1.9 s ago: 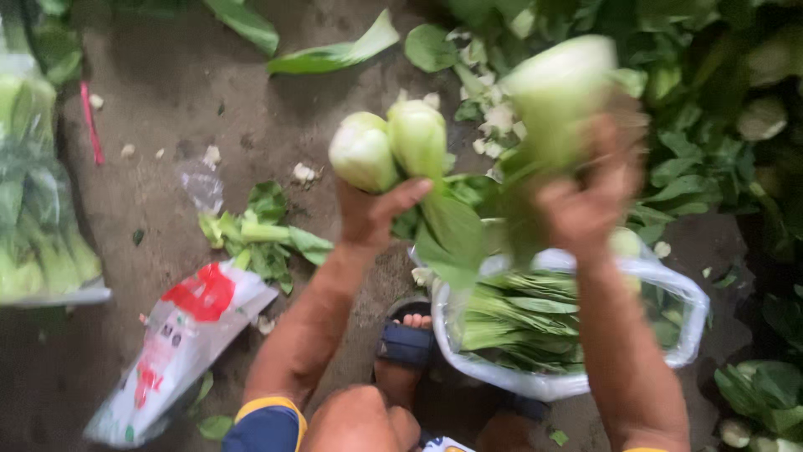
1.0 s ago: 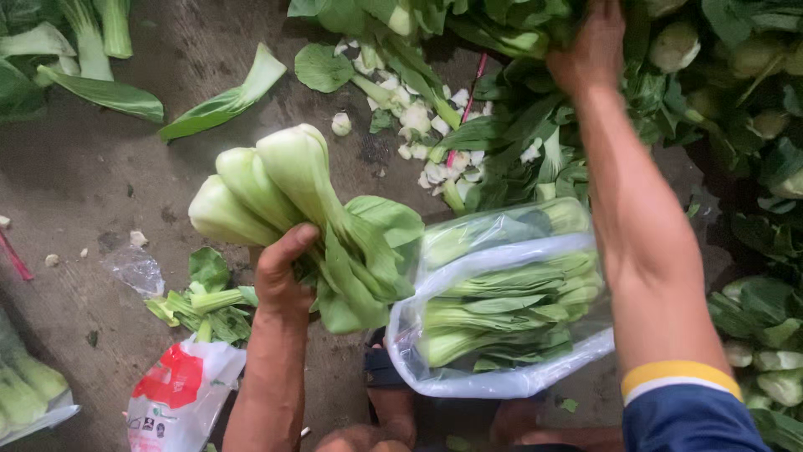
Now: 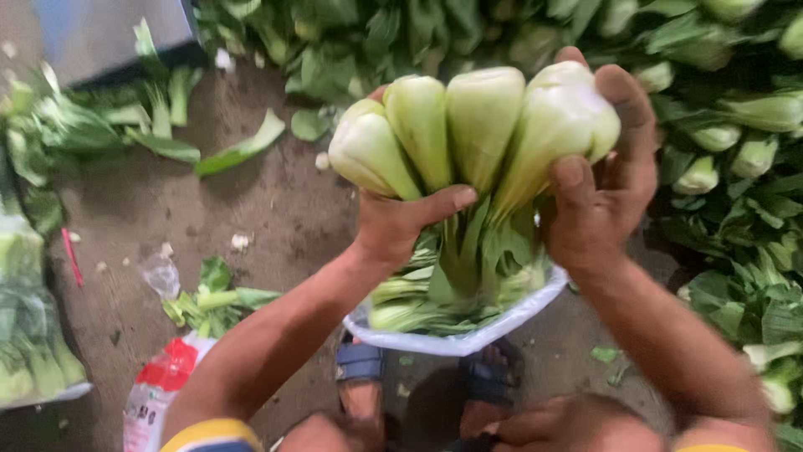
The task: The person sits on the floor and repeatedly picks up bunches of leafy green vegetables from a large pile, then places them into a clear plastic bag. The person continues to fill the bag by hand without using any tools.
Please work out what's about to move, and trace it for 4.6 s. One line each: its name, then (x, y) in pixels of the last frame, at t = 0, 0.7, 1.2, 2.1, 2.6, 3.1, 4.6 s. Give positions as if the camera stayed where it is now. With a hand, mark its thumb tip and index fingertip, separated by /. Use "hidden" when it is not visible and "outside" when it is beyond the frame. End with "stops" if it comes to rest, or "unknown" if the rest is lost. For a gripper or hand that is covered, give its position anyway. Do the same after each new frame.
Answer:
clear plastic bag of bok choy: (452, 308) (452, 308) (489, 281) (449, 290) (454, 281) (444, 285) (463, 276)
bunch of bok choy: (470, 169) (490, 261) (439, 291) (482, 298) (469, 296) (492, 279) (478, 293)
left hand: (465, 195)/(386, 91) (516, 293)/(476, 245) (441, 315)/(436, 268) (493, 296)/(477, 248) (481, 256)/(471, 252) (505, 302)/(513, 279) (495, 255)/(476, 230)
right hand: (579, 162)/(616, 81) (530, 250)/(563, 196) (528, 273)/(523, 227) (527, 241)/(523, 237) (521, 222)/(526, 228) (541, 291)/(550, 285) (535, 223)/(530, 221)

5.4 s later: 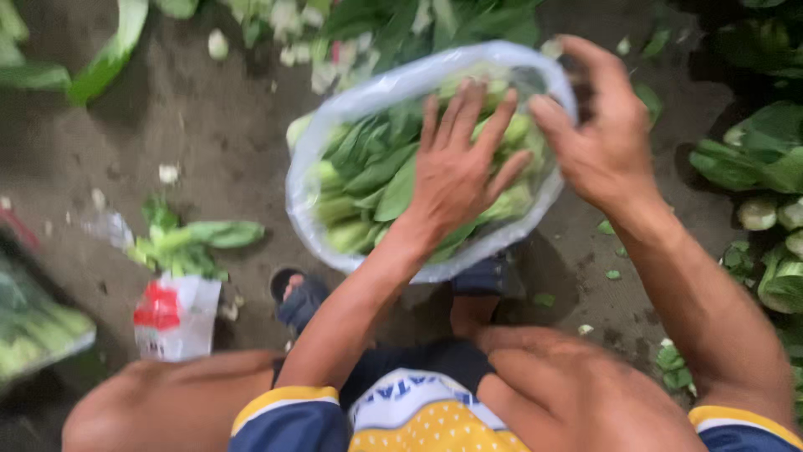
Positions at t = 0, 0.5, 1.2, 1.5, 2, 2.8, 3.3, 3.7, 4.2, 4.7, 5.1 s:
clear plastic bag of bok choy: (427, 163) (427, 163) (399, 185) (385, 197) (391, 183) stops
bunch of bok choy: (470, 163) (455, 175) (455, 175) hidden hidden hidden hidden hidden hidden hidden hidden
bunch of bok choy: hidden hidden hidden hidden outside (603, 255) (601, 301) (566, 277) (565, 224) (617, 257) (555, 265)
left hand: (503, 159)/(489, 105) (273, 194)/(253, 179) (257, 168)/(244, 155) (417, 204)/(400, 199) (672, 286)/(733, 269) (627, 281)/(628, 220) (601, 313)/(605, 273) (549, 279)/(565, 236) (578, 253)/(566, 184) (584, 282)/(580, 227) (530, 263)/(543, 229)
right hand: (534, 111)/(558, 69) (582, 139)/(588, 137) (423, 223)/(424, 208) outside outside (777, 283)/outside (758, 250)/outside (655, 260)/(656, 253) (670, 232)/(744, 221) (678, 288)/(714, 239) (756, 218)/(796, 221)

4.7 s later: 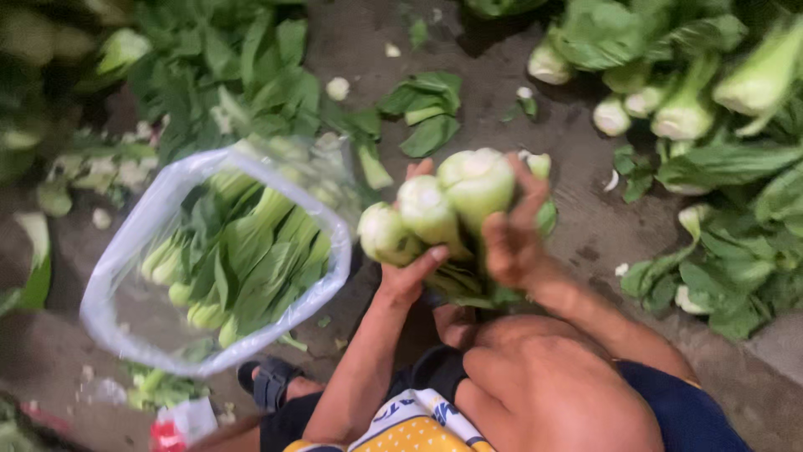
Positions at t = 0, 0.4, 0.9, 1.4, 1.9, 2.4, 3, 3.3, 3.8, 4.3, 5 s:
clear plastic bag of bok choy: (220, 255) (220, 255) (220, 255) (220, 255) (220, 255) (188, 223) (138, 256) (115, 256) (92, 266) (156, 266) (187, 282)
bunch of bok choy: (445, 220) (430, 247) (389, 227) (316, 174) (104, 198) (173, 286) (217, 248) (211, 263) (125, 267) (199, 242) (144, 326)
left hand: (441, 254)/(424, 204) (396, 259)/(402, 220) (396, 254)/(378, 215) (348, 223)/(330, 190) (101, 312)/(18, 251) (91, 239)/(121, 233) (53, 233)/(58, 217) (47, 230)/(47, 212) (45, 236)/(44, 222) (147, 324)/(138, 312) (126, 330)/(120, 310)
right hand: (486, 227)/(506, 162) (604, 102)/(643, 85) (688, 144)/(731, 67) (345, 126)/(348, 27) (217, 239)/(114, 41) (246, 277)/(137, 207) (176, 211)/(187, 193) (165, 213)/(178, 200) (169, 302)/(145, 285) (254, 307)/(215, 308) (269, 122)/(276, 108)

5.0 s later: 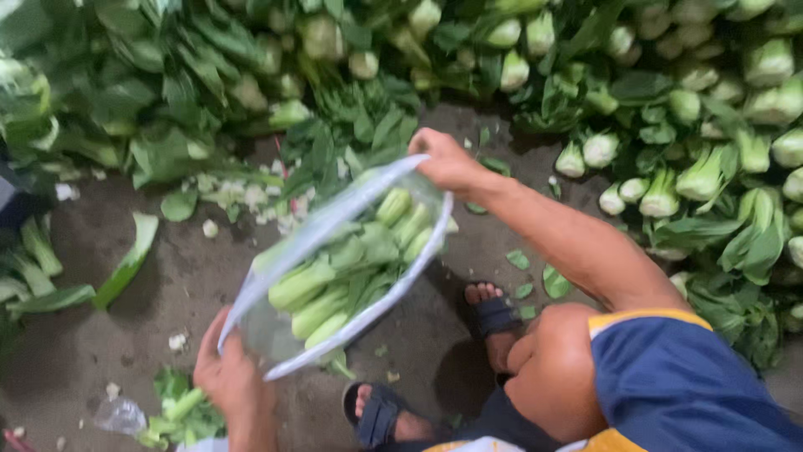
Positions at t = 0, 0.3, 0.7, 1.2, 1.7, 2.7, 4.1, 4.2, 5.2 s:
clear plastic bag of bok choy: (341, 266) (354, 263) (358, 252) (348, 256) (325, 274) stops
bunch of bok choy: hidden hidden hidden hidden hidden (378, 127) (320, 296) (326, 292) (342, 164)
left hand: (248, 318)/(240, 304) (266, 287)/(236, 268) (287, 239)/(254, 210) (293, 241)/(269, 221) (365, 144)/(349, 115) (407, 116)/(363, 95) (334, 291)/(301, 268) (338, 285)/(300, 260) (365, 193)/(334, 172)
right hand: (402, 177)/(403, 172) (415, 193)/(419, 167) (452, 57)/(464, 46) outside outside outside outside (500, 41)/(508, 10) (350, 110)/(319, 56)

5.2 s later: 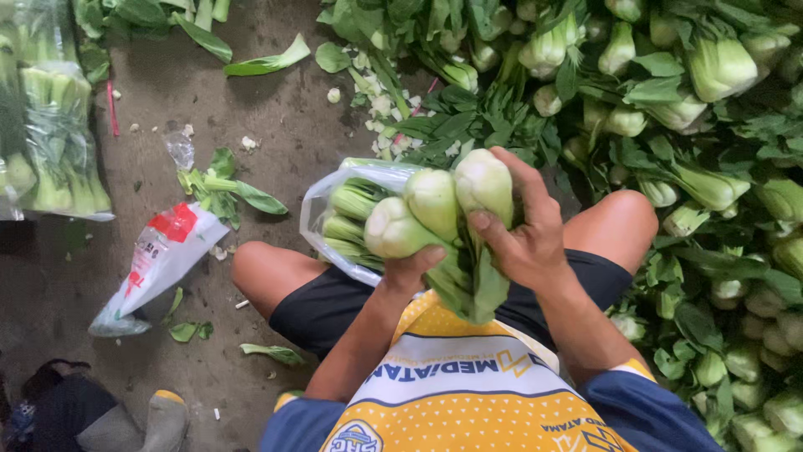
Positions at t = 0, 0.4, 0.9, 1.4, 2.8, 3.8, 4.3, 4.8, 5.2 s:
clear plastic bag of bok choy: (358, 220) (358, 220) (358, 220) (358, 220) (358, 220) (413, 236) (410, 239) (410, 242) (401, 228)
bunch of bok choy: (445, 226) (446, 242) (425, 281) (419, 226) (365, 259) (428, 262) (425, 263) (438, 265) (437, 236)
left hand: (439, 254)/(439, 210) (432, 270)/(427, 230) (385, 278)/(404, 245) (393, 242)/(396, 214) (347, 297)/(369, 256) (456, 225)/(462, 205) (455, 233)/(448, 208) (456, 236)/(470, 216) (483, 254)/(482, 233)
right hand: (485, 214)/(508, 158) (479, 235)/(495, 180) (683, 109)/(756, 56) (788, 123)/outside (484, 271)/(516, 261) (491, 217)/(490, 219) (495, 225)/(494, 226) stops

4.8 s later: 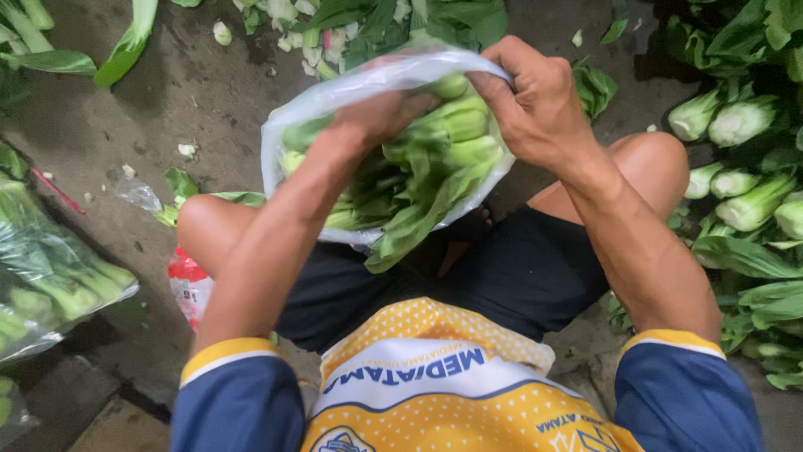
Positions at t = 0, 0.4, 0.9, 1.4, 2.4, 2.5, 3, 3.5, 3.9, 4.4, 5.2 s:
clear plastic bag of bok choy: (389, 144) (371, 136) (388, 145) (397, 141) (383, 136) (380, 140) (379, 145) (386, 149) (369, 148) (318, 183) (303, 160)
bunch of bok choy: (433, 157) (401, 124) (419, 144) (418, 133) (403, 129) (399, 132) (432, 134) (396, 150) stops
left hand: (439, 105)/(445, 64) (479, 112)/(464, 80) (475, 142)/(468, 106) (472, 197)/(484, 179) (470, 160)/(446, 103) (484, 161)/(459, 96) (447, 89)/(421, 51) (336, 112)/(311, 89) (241, 188)/(235, 180) (239, 176)/(235, 160) (329, 84)/(269, 44)
right hand: (471, 66)/(475, 67) (469, 61)/(471, 68) (483, 169)/(478, 150) (507, 165)/(497, 179) (490, 166)/(483, 173) (483, 171)/(477, 174) (469, 84)/(468, 100) (496, 79)/(490, 87) (536, 93)/(541, 101) (394, 104)/(392, 56) outside

